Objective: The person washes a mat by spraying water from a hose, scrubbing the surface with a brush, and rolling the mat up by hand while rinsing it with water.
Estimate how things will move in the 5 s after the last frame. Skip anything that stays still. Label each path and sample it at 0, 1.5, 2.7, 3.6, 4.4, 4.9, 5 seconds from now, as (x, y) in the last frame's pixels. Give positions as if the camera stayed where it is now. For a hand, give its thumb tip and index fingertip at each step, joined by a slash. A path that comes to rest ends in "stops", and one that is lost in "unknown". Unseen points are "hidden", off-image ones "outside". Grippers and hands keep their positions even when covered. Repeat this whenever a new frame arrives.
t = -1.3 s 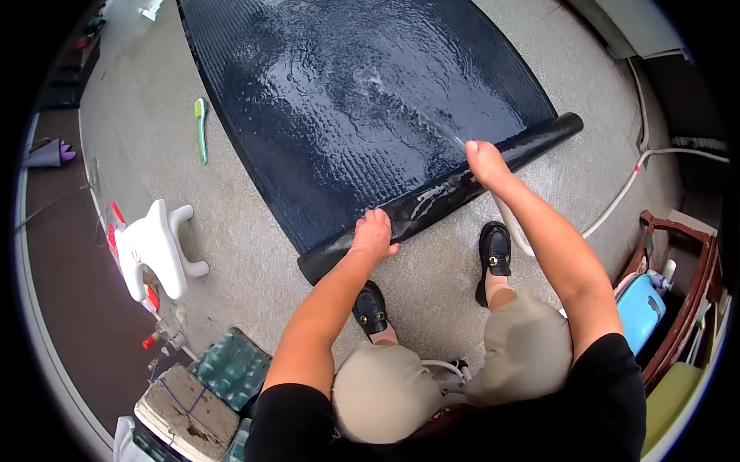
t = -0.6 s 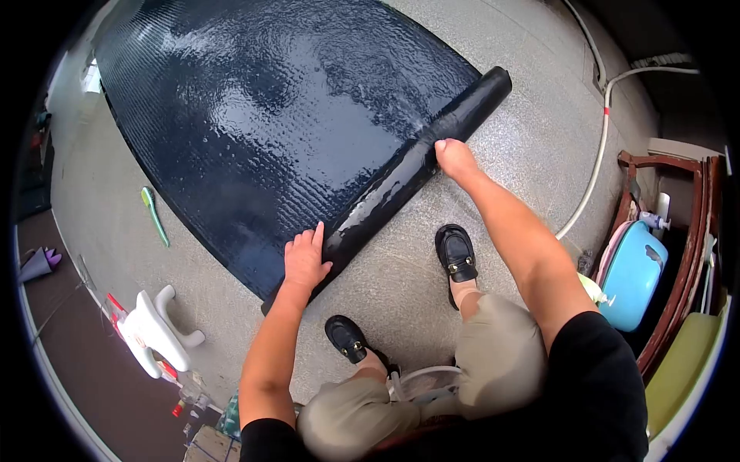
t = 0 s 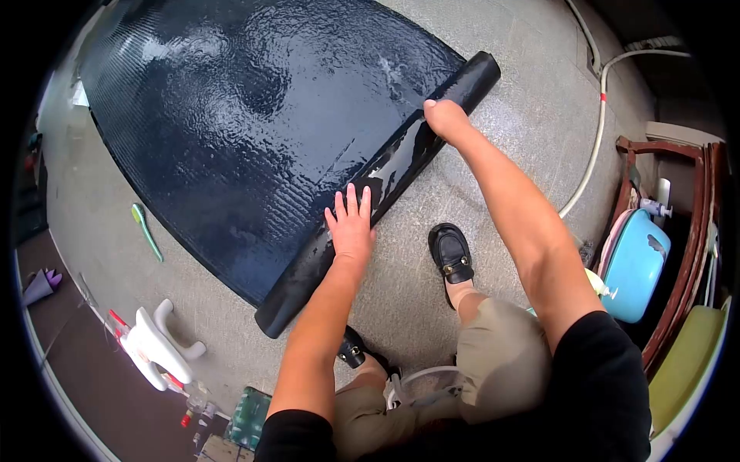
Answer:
black ribbed rubber mat: (289, 133) (243, 129) (245, 139) (230, 151) (278, 199) (274, 183) (275, 186)
white water hose: (569, 208) (426, 188) (445, 231) stops
left hand: (373, 233)/(364, 187) (321, 209)/(303, 169) (277, 261)/(260, 226) (272, 284)/(274, 262) (329, 350)/(331, 331) (299, 297)/(291, 268) (301, 295)/(286, 267)
right hand: (429, 102)/(434, 117) (317, 143)/(332, 143) (361, 153)/(330, 136) (375, 159)/(361, 155) (439, 235)/(423, 227) (376, 192)/(375, 179) (362, 219)/(369, 210)

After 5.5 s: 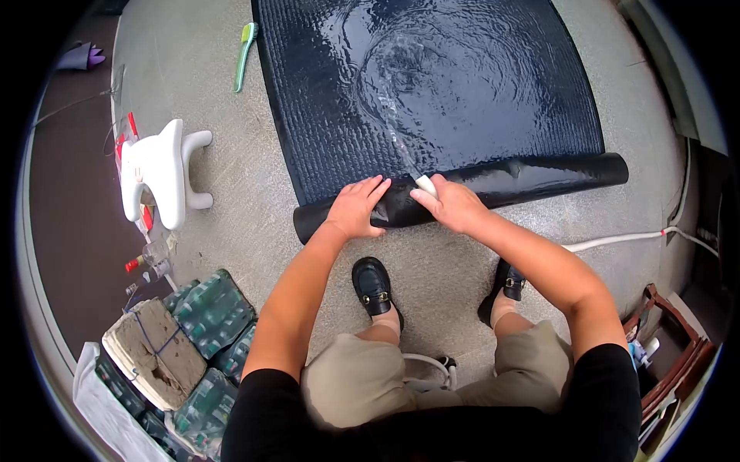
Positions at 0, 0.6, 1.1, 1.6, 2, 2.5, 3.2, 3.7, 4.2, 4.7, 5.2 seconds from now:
black ribbed rubber mat: (434, 104) (423, 98) (420, 103) (416, 118) (413, 123) (422, 101) (432, 94) (439, 85) (438, 79) (446, 70) (437, 74)
white water hose: (572, 247) (576, 242) (483, 266) (495, 259) (504, 252) (519, 251) (516, 249) (537, 253) (556, 257) (545, 237) (529, 237)
left hand: (381, 233)/(388, 184) (380, 230)/(383, 190) (383, 234)/(385, 190) (379, 231)/(387, 185) (365, 224)/(377, 180) (377, 214)/(382, 180) (388, 239)/(385, 190) (404, 234)/(412, 189) (400, 212)/(410, 166) (402, 226)/(408, 177) (352, 242)/(346, 202)
right hand: (419, 190)/(435, 190) (396, 173)/(403, 199) (400, 185)/(406, 206) (428, 178)/(430, 195) (447, 160)/(447, 177) (492, 145)/(490, 162) (487, 152)/(488, 168) (544, 143)/(536, 164) (586, 151)/(573, 171) (553, 123)/(544, 147) (519, 148)/(511, 173)

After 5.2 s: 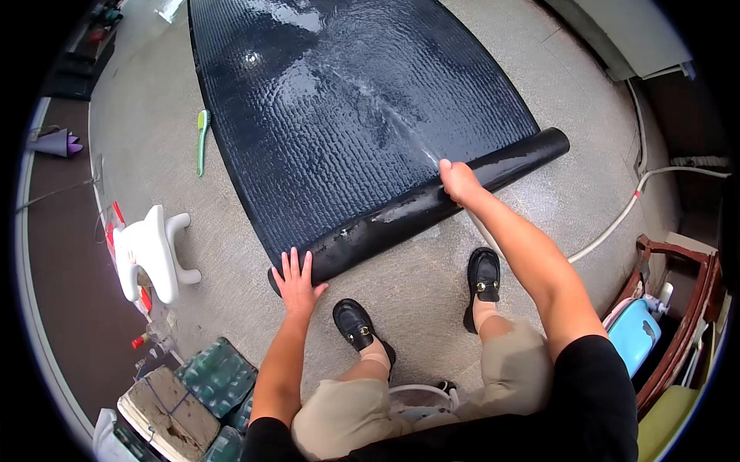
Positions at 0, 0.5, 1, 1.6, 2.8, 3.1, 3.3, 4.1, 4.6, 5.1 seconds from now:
black ribbed rubber mat: (358, 121) (343, 118) (345, 124) (343, 118) (347, 101) (350, 103) (348, 114) (360, 142) (380, 160) (364, 163)
white water hose: (491, 240) (550, 235) (540, 234) (542, 227) (453, 245) (453, 245) (453, 245) (451, 251) (453, 203) (446, 169)
left hand: (324, 288)/(308, 253) (308, 272)/(301, 231) (302, 264)/(290, 232) (293, 249)/(285, 225) (315, 238)/(320, 214) (309, 252)/(317, 237) (319, 274)/(326, 259) (336, 284)/(333, 242) (343, 312)/(337, 286) (347, 292)/(344, 256)
right hand: (443, 161)/(444, 186) (390, 164)/(397, 180) (368, 195)/(379, 210) (374, 163)/(381, 182) (467, 161)/(455, 149) (481, 166)/(475, 162) (494, 187)/(488, 181) (453, 269)/(459, 249) (448, 221)/(453, 206) (435, 179)/(433, 160)

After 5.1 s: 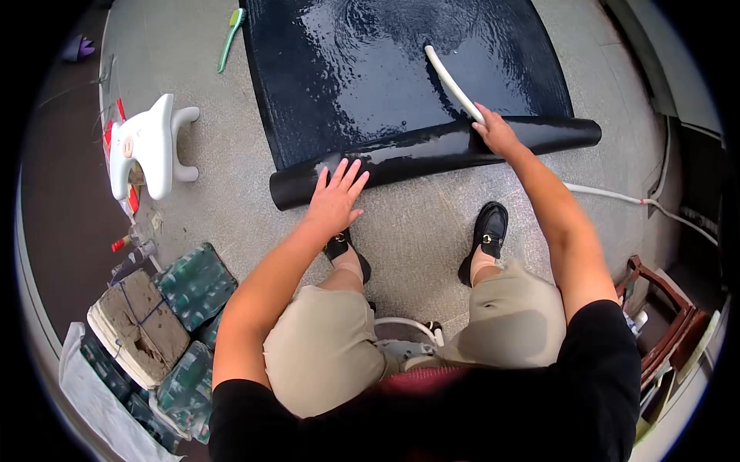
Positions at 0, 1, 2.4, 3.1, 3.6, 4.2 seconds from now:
black ribbed rubber mat: (410, 83) (412, 88) (384, 98) (405, 110) (396, 97) (408, 86)
white water hose: (480, 119) (528, 205) (492, 199) (522, 182) (557, 182) (597, 215)
left hand: (358, 209)/(365, 170) (423, 179)/(431, 133) (307, 207)/(288, 161) (447, 164)/(430, 120) (384, 161)/(362, 144) (547, 150)/(538, 125)
right hand: (473, 123)/(475, 104) (525, 207)/(536, 215) (479, 212)/(495, 207) (520, 192)/(533, 194) (552, 193)/(560, 201) (596, 227)/(598, 238)

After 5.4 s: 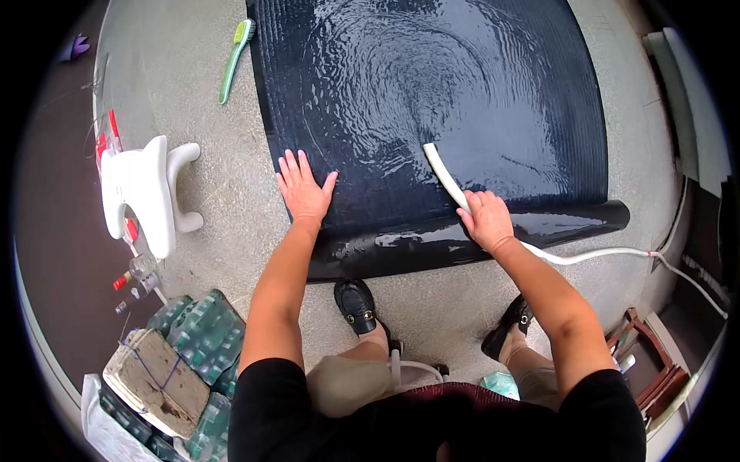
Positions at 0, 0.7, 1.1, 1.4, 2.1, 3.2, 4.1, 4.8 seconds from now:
white water hose: (468, 206) (452, 210) (467, 230) (526, 222) stops
green scrub brush: (235, 58) (237, 55) (268, 131) (375, 180) (328, 108) (302, 138) (294, 108) (351, 119)
left hand: (330, 173)/(299, 151) (240, 87)/(225, 81) (290, 173)/(283, 169) (391, 240)/(366, 220) (321, 230)/(313, 210) unknown
right hand: (459, 211)/(465, 194) (425, 192)/(441, 192) (423, 193)/(442, 191) (369, 228)/(384, 196) (339, 137)/(338, 113) (331, 165)/(311, 144) (309, 135)/(307, 107) (373, 144)/(362, 117)

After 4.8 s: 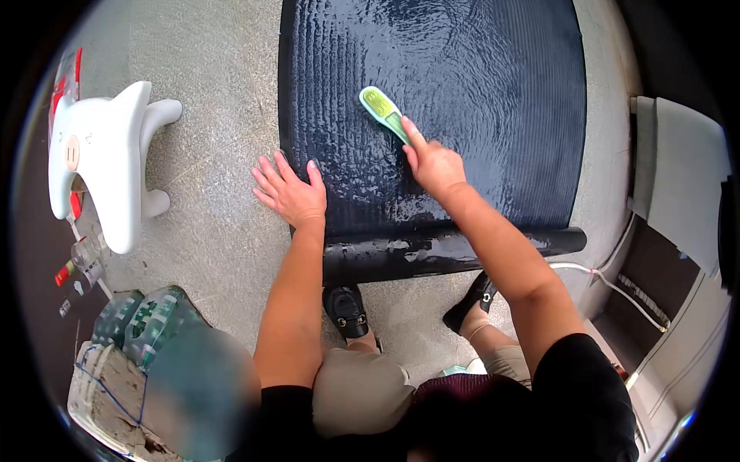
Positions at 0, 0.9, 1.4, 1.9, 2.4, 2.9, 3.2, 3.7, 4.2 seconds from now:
green scrub brush: (390, 118) (426, 193) (399, 131) (370, 96) (357, 64) (416, 99) (460, 92) (442, 62) (484, 124)
right hand: (406, 150)/(403, 119) (424, 228)/(439, 196) (400, 171)/(413, 136) (372, 134)/(383, 102) (361, 99)/(371, 66) (414, 136)/(431, 106) (451, 118)/(470, 100) (436, 85)/(453, 64) (472, 142)/(488, 132)

